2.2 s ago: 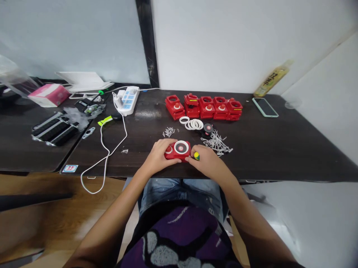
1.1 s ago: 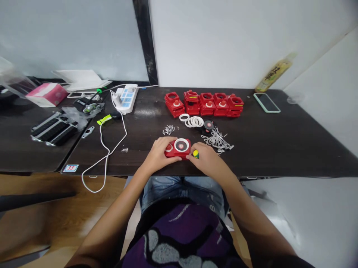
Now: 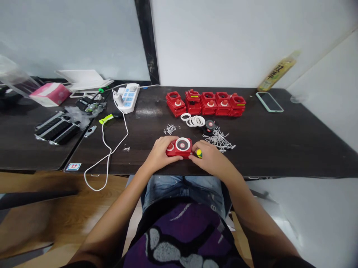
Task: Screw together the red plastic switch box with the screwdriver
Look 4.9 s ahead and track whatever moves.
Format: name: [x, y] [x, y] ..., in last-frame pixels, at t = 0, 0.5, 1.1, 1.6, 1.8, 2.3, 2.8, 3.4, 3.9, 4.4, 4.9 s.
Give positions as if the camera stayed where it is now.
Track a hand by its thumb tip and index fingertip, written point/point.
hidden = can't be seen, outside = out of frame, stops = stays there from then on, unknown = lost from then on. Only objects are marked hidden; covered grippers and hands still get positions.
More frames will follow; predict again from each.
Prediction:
green and yellow screwdriver: [199, 153] [197, 153] [198, 153] [197, 153] [198, 152] [197, 152] [200, 136] [181, 124] [203, 119] [204, 150] [201, 152]
left hand: [182, 158]/[179, 140] [182, 158]/[179, 139] [182, 158]/[179, 139] [182, 158]/[178, 139] [182, 158]/[178, 139] [182, 158]/[178, 139] [183, 158]/[179, 139] [181, 156]/[180, 139] [182, 157]/[179, 139] [190, 165]/[185, 142] [190, 164]/[184, 147]
right hand: [191, 155]/[193, 154] [194, 154]/[193, 154] [190, 153]/[193, 154] [194, 153]/[192, 152] [193, 153]/[193, 154] [193, 154]/[193, 153] [194, 137]/[193, 138] [172, 125]/[172, 125] [198, 121]/[193, 111] [208, 135]/[204, 151] [200, 133]/[197, 156]

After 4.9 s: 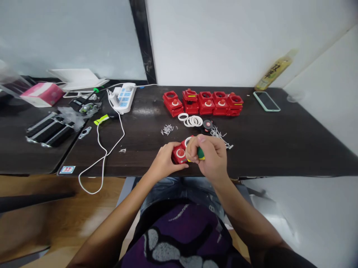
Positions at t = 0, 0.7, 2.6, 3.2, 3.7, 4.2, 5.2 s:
green and yellow screwdriver: [197, 154] [191, 153] [184, 152] [186, 148] [188, 147] [190, 156] [194, 148]
right hand: [197, 135]/[194, 158] [186, 133]/[187, 156] [180, 130]/[183, 150] [170, 146]/[182, 146] [177, 153]/[182, 146] [192, 145]/[193, 147] [191, 127]/[197, 125]

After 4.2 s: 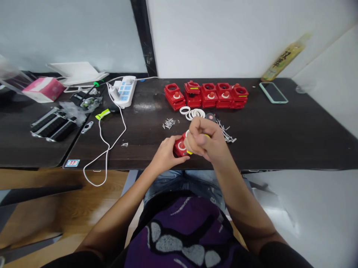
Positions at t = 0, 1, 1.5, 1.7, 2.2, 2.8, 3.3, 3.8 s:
green and yellow screwdriver: [193, 148] [197, 140] [194, 143] [190, 140] [189, 139] [192, 139] [197, 140] [195, 137]
right hand: [195, 136]/[196, 139] [193, 118]/[200, 117] [196, 129]/[199, 133] [200, 125]/[185, 135] [185, 133]/[185, 130] [189, 135]/[193, 128] [194, 144]/[197, 131] [195, 138]/[196, 127]

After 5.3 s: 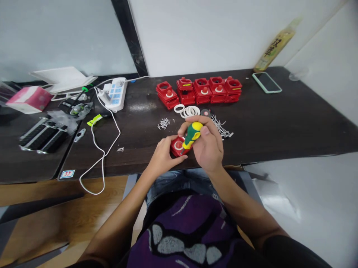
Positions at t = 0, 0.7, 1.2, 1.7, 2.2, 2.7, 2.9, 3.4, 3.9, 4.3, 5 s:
green and yellow screwdriver: [191, 137] [190, 135] [190, 137] [189, 137] [189, 137] [190, 135] [197, 133] [208, 126] [202, 128] [221, 117] [219, 142]
left hand: [185, 157]/[179, 138] [185, 156]/[179, 138] [186, 156]/[179, 138] [186, 156]/[179, 139] [186, 156]/[179, 138] [186, 156]/[179, 138] [186, 156]/[179, 138] [179, 149]/[175, 137] [177, 146]/[177, 143] [170, 140]/[172, 138] [161, 125]/[162, 124]
right hand: [200, 128]/[188, 124] [203, 129]/[192, 119] [194, 132]/[184, 116] [196, 131]/[183, 123] [192, 134]/[186, 124] [192, 133]/[187, 121] [208, 127]/[198, 116] [229, 114]/[219, 112] [220, 118]/[213, 115] [246, 104]/[234, 103] [231, 131]/[225, 127]

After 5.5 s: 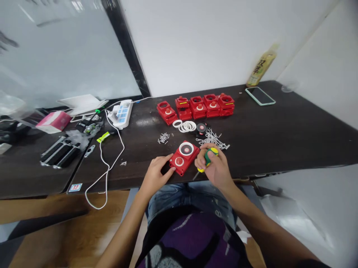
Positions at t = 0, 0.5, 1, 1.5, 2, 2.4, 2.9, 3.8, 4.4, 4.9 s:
green and yellow screwdriver: [206, 161] [203, 162] [215, 161] [202, 157] [206, 162] [200, 161] [193, 156] [203, 147] [201, 148] [201, 151]
left hand: [174, 167]/[174, 155] [178, 170]/[174, 167] [179, 166]/[177, 150] [187, 165]/[186, 151] [180, 164]/[181, 153] [174, 163]/[169, 148] [182, 171]/[172, 149] [182, 172]/[173, 153] stops
right hand: [208, 150]/[203, 149] [193, 155]/[193, 153] [216, 143]/[211, 145] [208, 141]/[202, 155] [213, 146]/[206, 158] [204, 145]/[200, 154] [195, 145]/[188, 145] [190, 138]/[198, 138] [193, 142]/[193, 142] [197, 137]/[200, 143]

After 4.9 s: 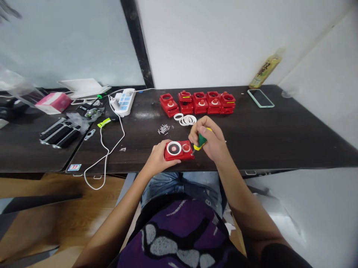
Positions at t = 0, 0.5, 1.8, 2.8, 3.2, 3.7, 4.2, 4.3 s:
right hand: [199, 126]/[200, 133] [194, 127]/[202, 126] [211, 124]/[200, 125] [195, 134]/[202, 128] [212, 128]/[200, 124] [214, 124]/[199, 124] [198, 131]/[193, 122] [195, 133]/[191, 124]

